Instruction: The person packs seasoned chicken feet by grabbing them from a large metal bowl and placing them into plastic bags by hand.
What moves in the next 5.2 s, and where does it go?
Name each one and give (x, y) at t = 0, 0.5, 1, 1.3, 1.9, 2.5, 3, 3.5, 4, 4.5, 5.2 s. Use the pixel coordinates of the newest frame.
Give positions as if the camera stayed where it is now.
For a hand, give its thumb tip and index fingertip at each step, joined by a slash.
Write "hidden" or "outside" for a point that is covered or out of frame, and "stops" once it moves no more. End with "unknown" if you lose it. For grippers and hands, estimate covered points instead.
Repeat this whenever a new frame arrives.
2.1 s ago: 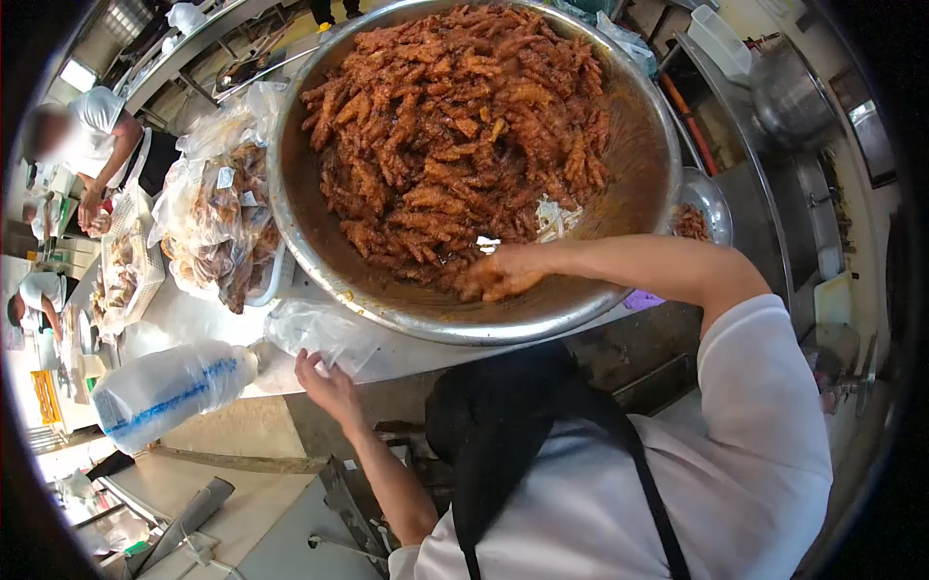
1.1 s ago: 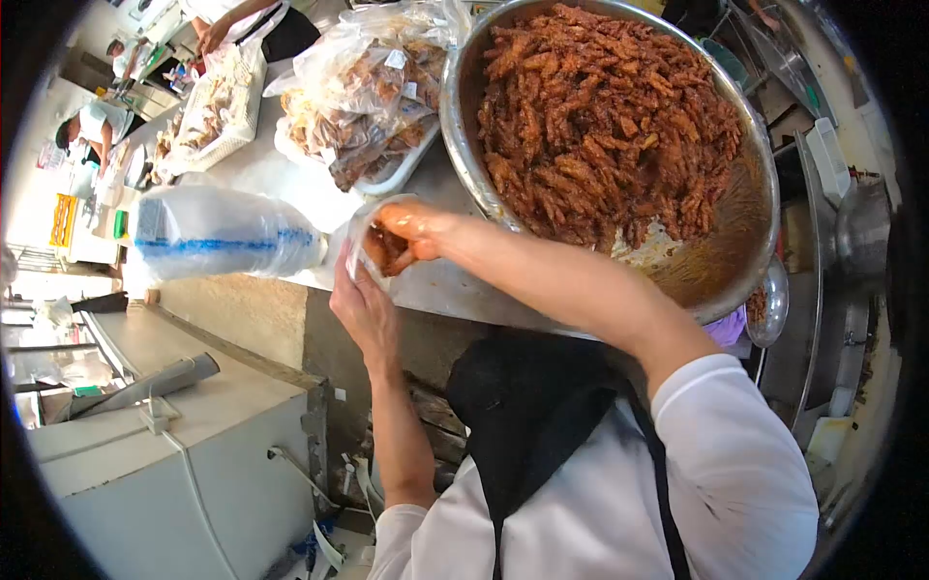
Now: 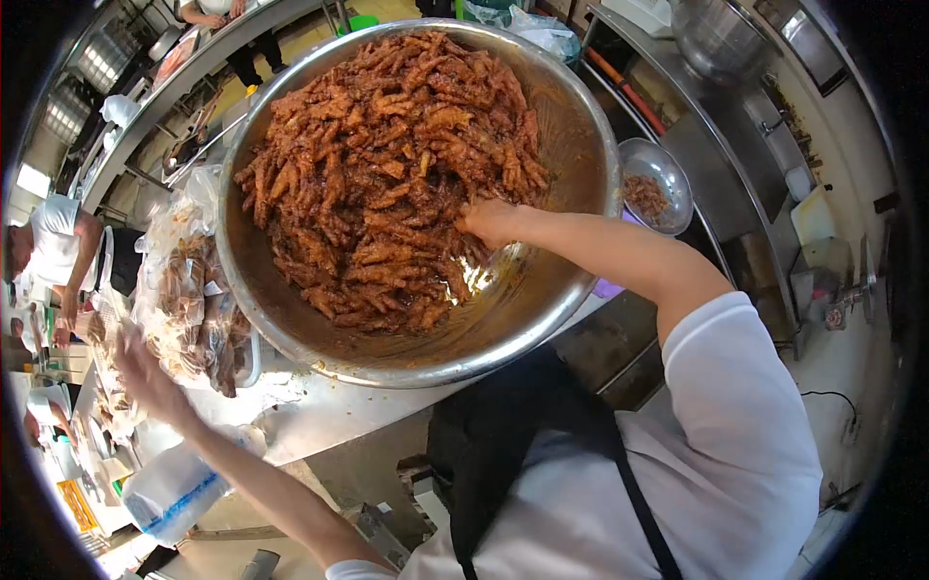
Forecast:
clear plastic bag: hidden hidden hidden hidden outside (326, 430) (307, 427) (288, 435) (279, 423) (299, 439) (310, 436)
handful of seasoned chicken feet: hidden hidden hidden hidden hidden (492, 283) (502, 284) (476, 300) (475, 301) (519, 257) (482, 291)
left hand: (136, 342)/(120, 328) (145, 518)/(144, 519) (162, 537)/(147, 537) (136, 546)/(130, 540) unknown
right hand: (486, 232)/(470, 227) (520, 236)/(514, 226) (510, 231)/(500, 221) (504, 219)/(489, 208) (470, 236)/(461, 234) (493, 307)/(487, 282) (500, 305)/(492, 276) (472, 325)/(455, 308) (481, 323)/(466, 311) (523, 278)/(521, 248) (487, 301)/(485, 285)

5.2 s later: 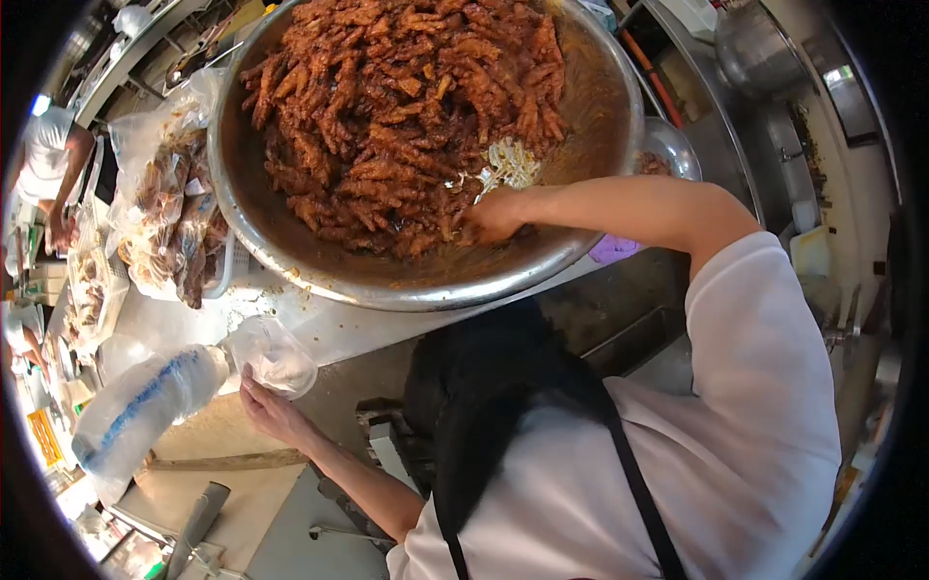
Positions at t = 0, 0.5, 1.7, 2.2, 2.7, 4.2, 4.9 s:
clear plastic bag: (273, 357) (266, 347) (160, 196) (157, 203) stops
clear plastic bag: hidden hidden hidden hidden hidden (281, 325) (239, 345)
handful of seasoned chicken feet: (479, 228) (345, 286) (176, 240) hidden hidden hidden hidden
handful of seasoned chicken feet: hidden hidden hidden (519, 170) (525, 162) (514, 203) (258, 341)
left hand: (245, 379)/(248, 366) (232, 380)/(229, 367) (148, 199)/(132, 198) (110, 444)/(104, 462) (92, 478)/(84, 475) (278, 347)/(243, 349) (227, 372)/(221, 359)
right hand: (483, 238)/(483, 223) (305, 298)/(317, 283) (426, 167)/(414, 133) (535, 195)/(525, 167) (525, 171)/(527, 157) (495, 199)/(505, 200) (227, 335)/(232, 345)

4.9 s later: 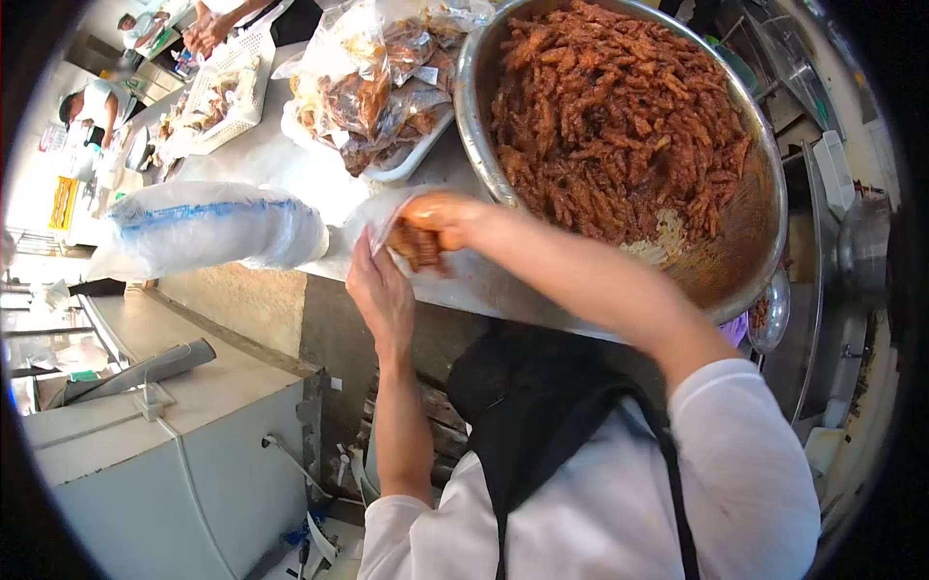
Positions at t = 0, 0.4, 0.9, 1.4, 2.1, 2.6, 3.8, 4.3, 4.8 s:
clear plastic bag: (395, 232) (352, 175) (373, 57) (356, 67) stops
clear plastic bag: hidden hidden hidden hidden (69, 278) (413, 284) (433, 233) (444, 253) (396, 283)
handful of seasoned chicken feet: (415, 241) (358, 232) (369, 106) hidden hidden hidden hidden hidden hidden
handful of seasoned chicken feet: hidden hidden hidden hidden hidden hidden (706, 209) (731, 194) (692, 213)
left hand: (378, 247)/(375, 231) (295, 132)/(305, 120) (372, 46)/(358, 41) (135, 263)/(114, 267) (95, 269)/(103, 263) (368, 198)/(369, 207) (416, 210)/(382, 207) (432, 273)/(416, 261) (356, 299)/(362, 297)
right hand: (386, 216)/(387, 228) (450, 115)/(433, 120) (645, 212)/(646, 203) (604, 196)/(609, 177) (674, 230)/(679, 225) (617, 230)/(610, 217) (708, 191)/(710, 189) (732, 167)/(728, 167) (682, 203)/(680, 200)

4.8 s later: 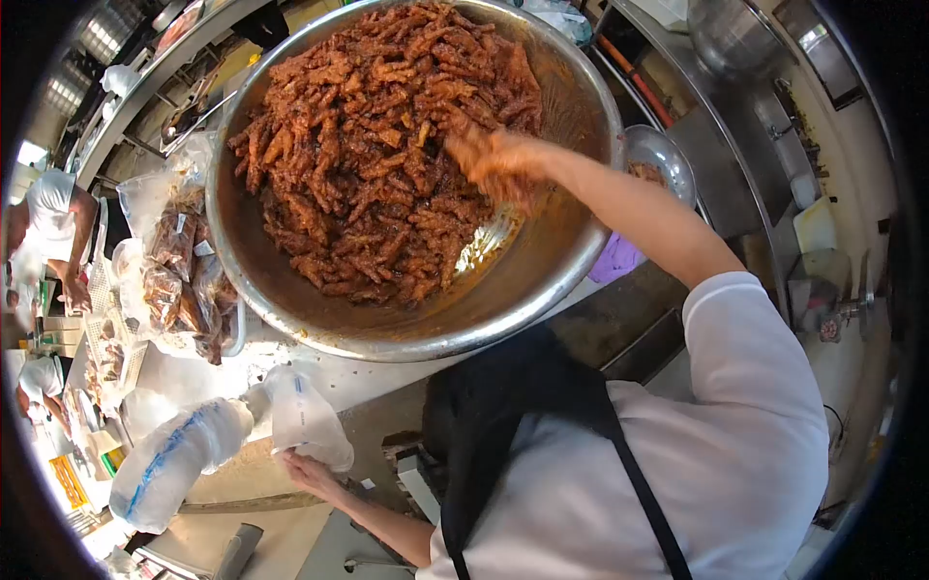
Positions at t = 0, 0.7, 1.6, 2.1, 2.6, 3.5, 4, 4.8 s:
clear plastic bag: (305, 418) (319, 412) (315, 426) (301, 425) (320, 401) (239, 385) (172, 246) (171, 265)
handful of seasoned chicken feet: (496, 174) (405, 273) (491, 185) (485, 252) (471, 285) (259, 423) (194, 295) hidden
left hand: (282, 453)/(291, 444) (279, 434)/(296, 424) (279, 447)/(291, 435) (278, 449)/(276, 441) (282, 423)/(292, 415) (177, 421)/(180, 406) (155, 253)/(137, 248) (133, 505)/(134, 517)
right hand: (477, 175)/(478, 170) (399, 274)/(408, 260) (481, 188)/(489, 191) (489, 254)/(470, 239) (456, 301)/(448, 269) (204, 369)/(212, 365) (423, 179)/(423, 171) (488, 186)/(486, 156)

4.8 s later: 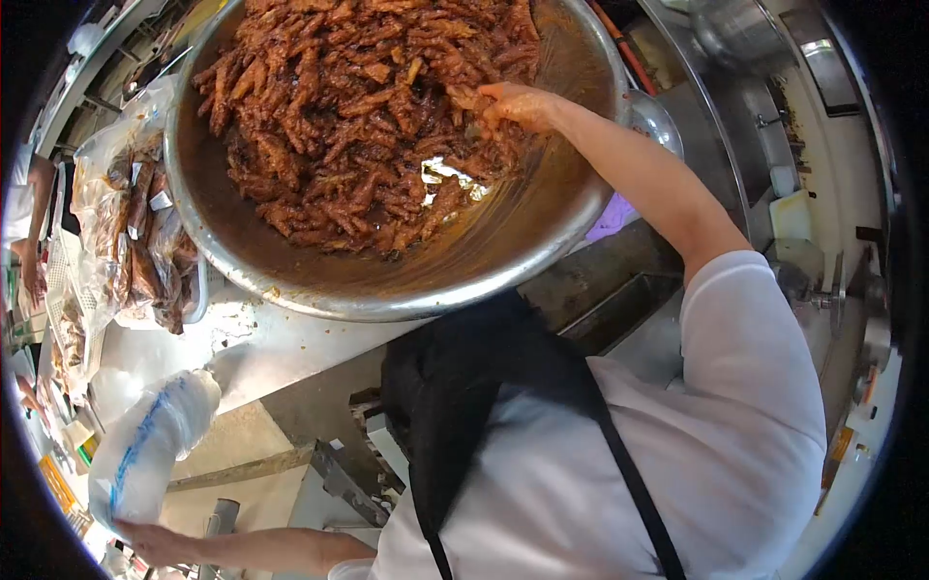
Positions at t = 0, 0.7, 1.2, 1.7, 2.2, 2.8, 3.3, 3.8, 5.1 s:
clear plastic bag: hidden hidden hidden (295, 402) (279, 336) (219, 389) (75, 273) (120, 248) (118, 261)
handful of seasoned chicken feet: (491, 123) (471, 159) (513, 149) (475, 192) (450, 238) (242, 363) (105, 318) (143, 276) (132, 278)
right hand: (483, 130)/(479, 99) (469, 157)/(456, 147) (508, 158)/(512, 136) (476, 197)/(462, 172) (427, 256)/(439, 235) (207, 354)/(216, 371) (382, 100)/(380, 105) (492, 183)/(485, 180) (445, 166)/(434, 169)

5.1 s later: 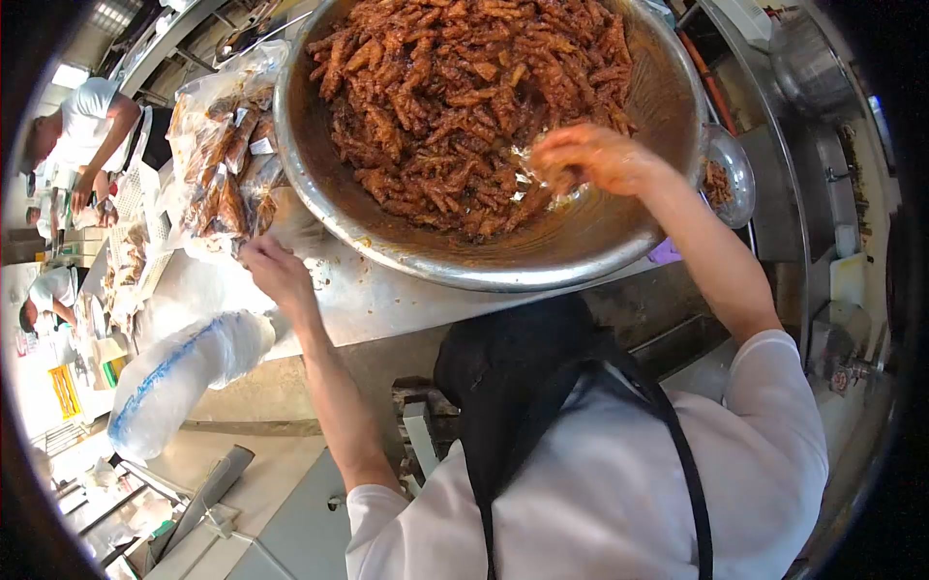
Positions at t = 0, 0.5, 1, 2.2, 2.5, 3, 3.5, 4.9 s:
clear plastic bag: (211, 188) (199, 215) (149, 202) (155, 155) (207, 154) (210, 177) stops
handful of seasoned chicken feet: (221, 206) (230, 220) (182, 197) (193, 178) (229, 196) hidden hidden hidden
seasoned chicken foot piece: (556, 174) (729, 117) hidden hidden hidden hidden hidden hidden
left hand: (268, 234)/(274, 236) (99, 211)/(111, 197) (60, 213)/(69, 206) (85, 169)/(91, 166) (200, 142)/(175, 151) (114, 318)/(101, 308) (118, 449)/(129, 450) (104, 411)/(116, 407)
right hand: (542, 160)/(531, 162) (744, 112)/(734, 106) (651, 13)/(643, 13) (173, 60)/(187, 55) (475, 138)/(469, 143) (558, 194)/(545, 197) (511, 219)/(509, 216) (521, 136)/(515, 130)

